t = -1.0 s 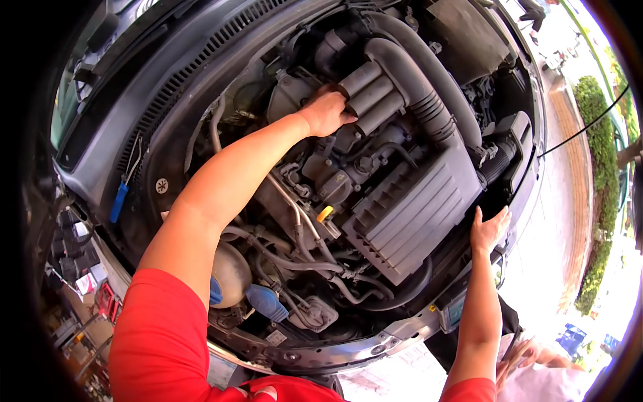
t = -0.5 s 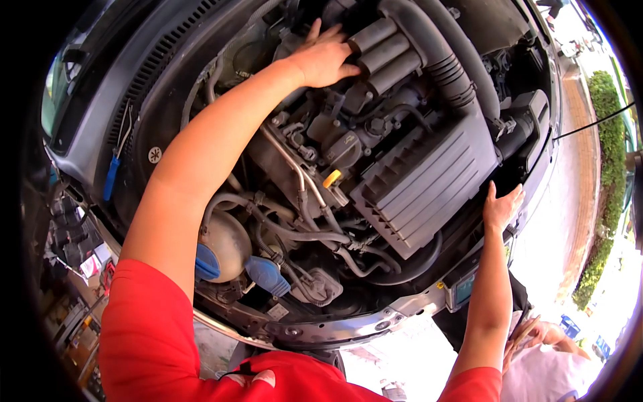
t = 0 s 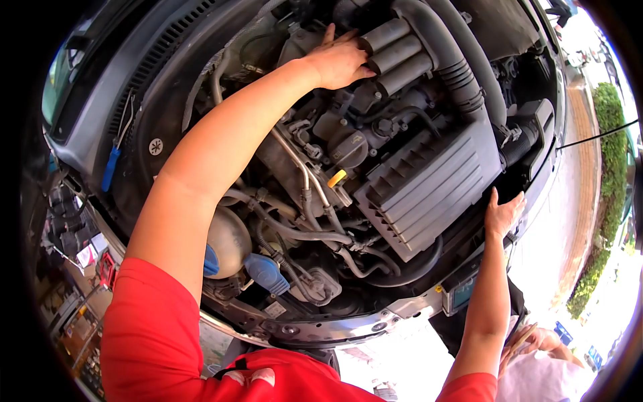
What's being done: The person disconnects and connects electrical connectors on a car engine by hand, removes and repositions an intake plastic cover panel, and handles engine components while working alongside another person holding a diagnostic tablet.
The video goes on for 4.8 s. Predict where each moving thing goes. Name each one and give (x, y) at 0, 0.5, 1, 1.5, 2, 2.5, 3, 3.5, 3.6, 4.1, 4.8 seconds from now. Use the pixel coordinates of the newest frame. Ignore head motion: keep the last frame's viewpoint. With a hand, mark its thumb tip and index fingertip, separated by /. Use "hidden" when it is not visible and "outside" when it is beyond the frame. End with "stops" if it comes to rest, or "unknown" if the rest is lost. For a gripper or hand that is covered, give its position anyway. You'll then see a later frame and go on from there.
left hand: (370, 71)/(364, 63) (365, 76)/(362, 65) (363, 73)/(358, 63) (360, 73)/(356, 63) (357, 71)/(354, 63) (358, 70)/(350, 62) (355, 71)/(353, 61) (366, 74)/(363, 65) (362, 76)/(355, 68) (362, 75)/(351, 67) (365, 75)/(362, 59)

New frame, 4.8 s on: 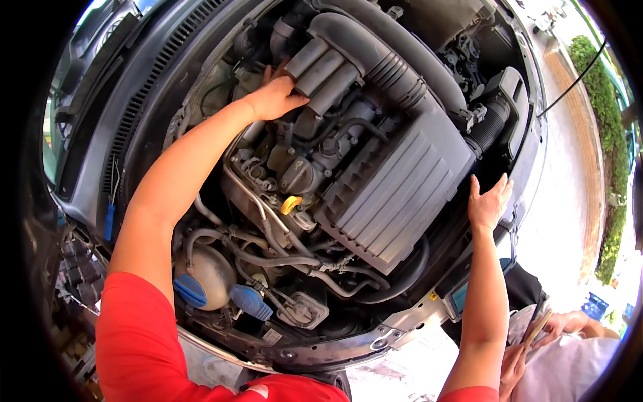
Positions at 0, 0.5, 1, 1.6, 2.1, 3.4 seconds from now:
left hand: (303, 101)/(300, 86) (302, 101)/(308, 94) (302, 103)/(304, 100) (304, 102)/(295, 99) (205, 192)/(213, 176) (183, 316)/(167, 301)

